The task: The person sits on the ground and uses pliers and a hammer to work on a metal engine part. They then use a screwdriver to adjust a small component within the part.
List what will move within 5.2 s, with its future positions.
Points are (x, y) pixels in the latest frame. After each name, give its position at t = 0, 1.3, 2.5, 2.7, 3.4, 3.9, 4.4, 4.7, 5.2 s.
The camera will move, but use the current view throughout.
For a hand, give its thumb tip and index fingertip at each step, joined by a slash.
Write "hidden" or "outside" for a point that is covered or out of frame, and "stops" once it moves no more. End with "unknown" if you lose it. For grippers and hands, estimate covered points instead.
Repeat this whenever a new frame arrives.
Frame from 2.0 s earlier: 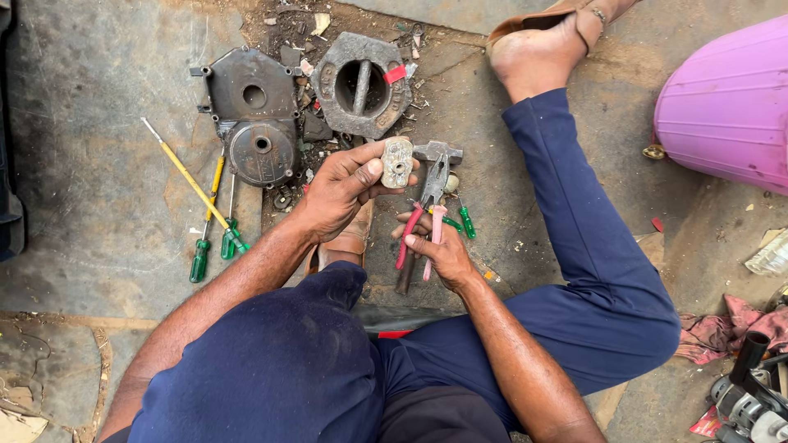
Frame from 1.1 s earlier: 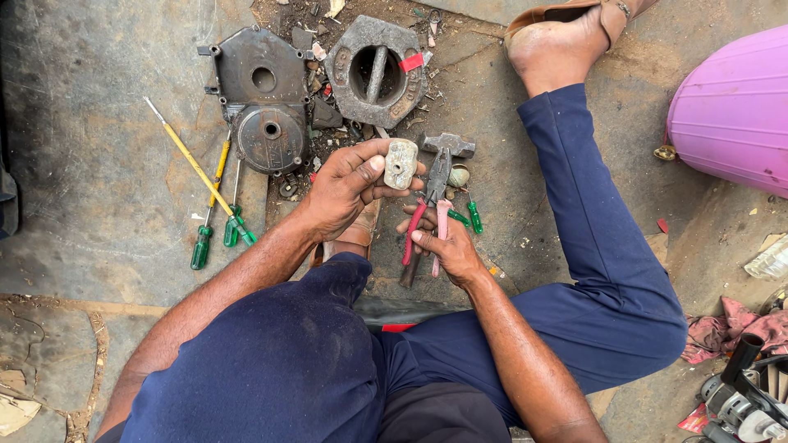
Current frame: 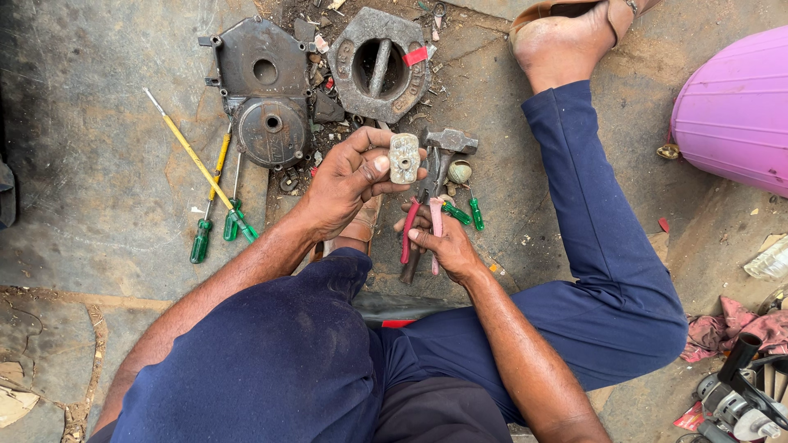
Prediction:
small gray metal block with a hole: (404, 159) (398, 159) (363, 106) stops
pliers with red and pink handles: (426, 203) (417, 209) (382, 208) (375, 217) stops
short green screwdriver with a yellow collar: (454, 212) (454, 212) (454, 212) (454, 212) (454, 212) (457, 209) (420, 194) (419, 194) (382, 203)
left hand: (385, 156)/(403, 142) (378, 157)/(391, 144) (366, 126)/(359, 89) (369, 127)/(356, 89) (371, 127)/(357, 97) (372, 134)/(346, 87) (393, 212)/(397, 185) (395, 200)/(393, 197) (373, 203)/(374, 190)
right hand: (409, 234)/(405, 205) (407, 237)/(402, 211) (384, 245)/(411, 217) (455, 207)/(472, 200) (481, 213)/(495, 207) (444, 220)/(452, 209) (415, 183)/(406, 178) (417, 180)/(408, 179) (464, 150)/(459, 156)

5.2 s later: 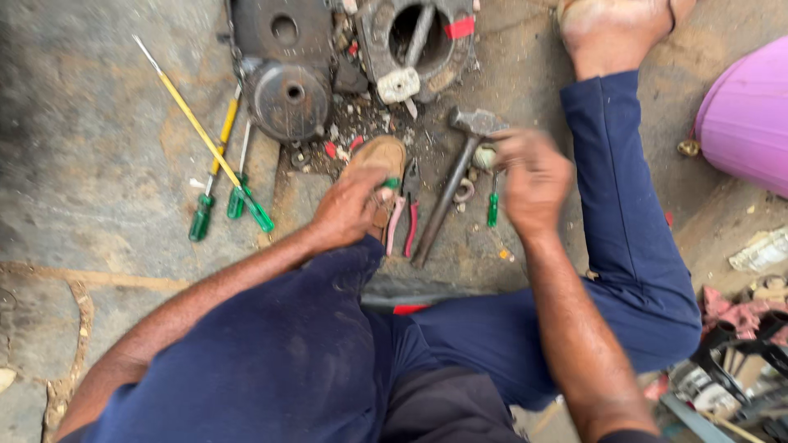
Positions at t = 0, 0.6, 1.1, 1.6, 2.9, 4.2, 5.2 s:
short green screwdriver with a yellow collar: (390, 183) (400, 183) (412, 193) (403, 197) (440, 109) (432, 94) (424, 108)
left hand: (394, 191)/(392, 176) (404, 200)/(394, 177) (399, 208)/(391, 188) (402, 214)/(390, 197) (400, 101)/(394, 63) (398, 100)/(391, 62) (403, 101)/(387, 71)
right hand: (509, 147)/(500, 152) (428, 197)/(424, 181) (432, 199)/(441, 180) (422, 197)/(432, 195) (440, 117)/(441, 97) (436, 105)/(429, 86) (422, 115)/(422, 94)

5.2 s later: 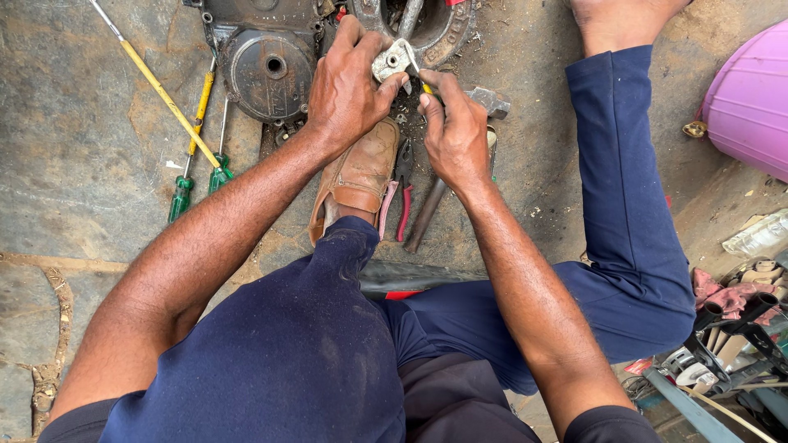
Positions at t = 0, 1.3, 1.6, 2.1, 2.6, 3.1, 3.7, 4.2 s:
short green screwdriver with a yellow collar: (426, 87) (451, 66) (434, 70) (432, 53) (427, 60) (441, 57) (438, 53) (434, 48)
left hand: (403, 79)/(386, 45) (390, 75)/(392, 30) (392, 72)/(396, 22) (390, 71)/(396, 21) (408, 89)/(402, 17) (385, 76)/(400, 12) (387, 78)/(398, 0) (383, 80)/(396, 8)
right hand: (424, 95)/(424, 72) (454, 75)/(484, 57) (441, 71)/(469, 50) (439, 52)/(474, 27) (438, 57)/(465, 50) (450, 61)/(479, 57) (445, 60)/(472, 54) (438, 52)/(463, 48)

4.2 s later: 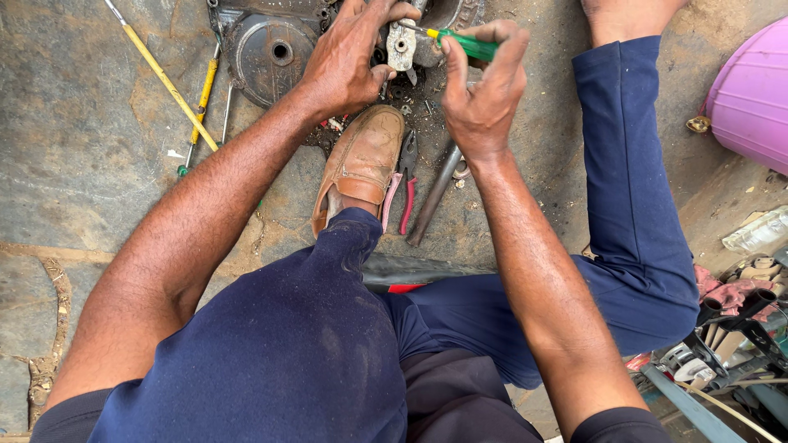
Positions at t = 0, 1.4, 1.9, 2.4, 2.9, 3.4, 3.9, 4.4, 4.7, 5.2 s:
small gray metal block with a hole: (401, 46) (400, 48) (399, 49) (364, 104) (382, 81) (405, 52) (423, 49) (405, 7) (416, 27) (428, 24)
short green screwdriver with a yellow collar: (445, 37) (442, 50) (554, 139) (616, 206) (585, 163) (592, 176) (614, 195) (576, 152) (561, 141) (515, 92)
left hand: (391, 71)/outside (386, 69)/(415, 15) (371, 65)/(418, 2) (338, 103)/(363, 65) (351, 84)/(352, 75) (416, 60)/(404, 35) (407, 50)/(417, 25) (399, 4)/outside (410, 19)/(416, 4) (403, 26)/(427, 3)
right hand: (449, 41)/(474, 36) (449, 56)/(467, 56) (556, 146)/(583, 154) (622, 210)/(643, 216) (587, 171)/(616, 178) (607, 180)/(626, 184) (627, 201)/(639, 203) (588, 155)/(604, 159) (571, 143)/(592, 149) (522, 99)/(544, 99)

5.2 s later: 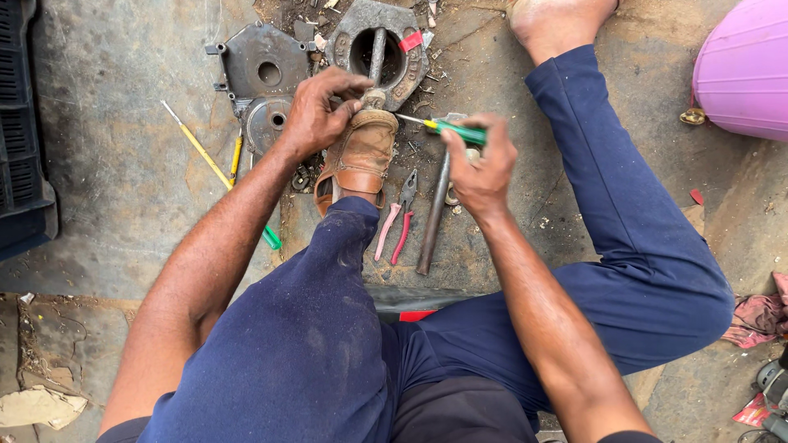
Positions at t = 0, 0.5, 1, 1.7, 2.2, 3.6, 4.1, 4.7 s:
short green screwdriver with a yellow collar: (440, 127) (408, 112) (410, 116) (419, 117) (422, 126) (449, 76) (390, 31) (391, 45)
left hand: (359, 104)/(370, 86) (368, 98)/(378, 84) (372, 101)/(384, 88) (365, 97)/(374, 84) (368, 96)/(374, 91) (364, 88)/(371, 84) (361, 83)/(365, 78) (368, 89)/(372, 83)
right hand: (446, 131)/(465, 126) (410, 119)/(427, 111) (413, 121)/(431, 111) (422, 123)/(439, 117) (425, 131)/(442, 126) (457, 76)/(479, 66) (400, 17)/(416, 28) (400, 36)/(419, 43)

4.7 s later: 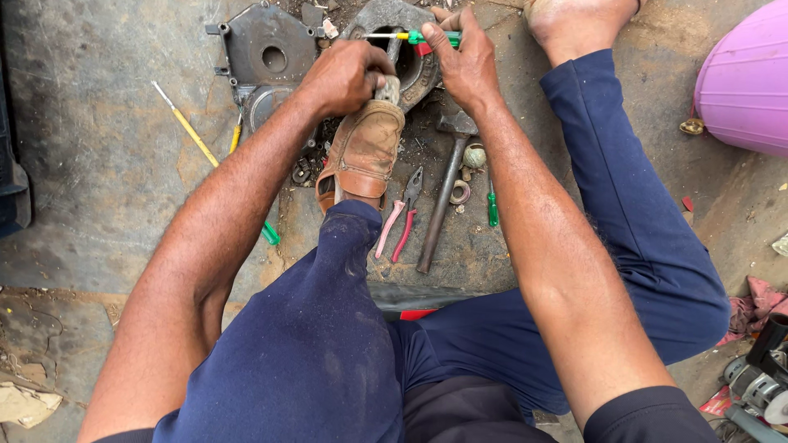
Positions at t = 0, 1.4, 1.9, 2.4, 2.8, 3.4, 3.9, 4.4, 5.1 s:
small gray metal block with a hole: (388, 90) (405, 111) stops
short green screwdriver with a yellow collar: (414, 37) (456, 128) (440, 152) (435, 157) (435, 159) (435, 155) (441, 152) (442, 144) (431, 152)
left hand: (386, 83)/(390, 76) (400, 147)/(404, 105) (406, 153)/(406, 108) (407, 149)/(406, 109) (405, 148)/(407, 107) (405, 147)/(407, 107) (413, 146)/(404, 107) (415, 138)/(406, 105) (414, 138)/(397, 108)
right hand: (426, 29)/(442, 36) (468, 133)/(474, 130) (441, 164)/(452, 161) (438, 169)/(442, 151) (436, 171)/(440, 155) (438, 168)/(441, 153) (438, 159)/(436, 135) (438, 151)/(434, 134) (429, 154)/(429, 134)

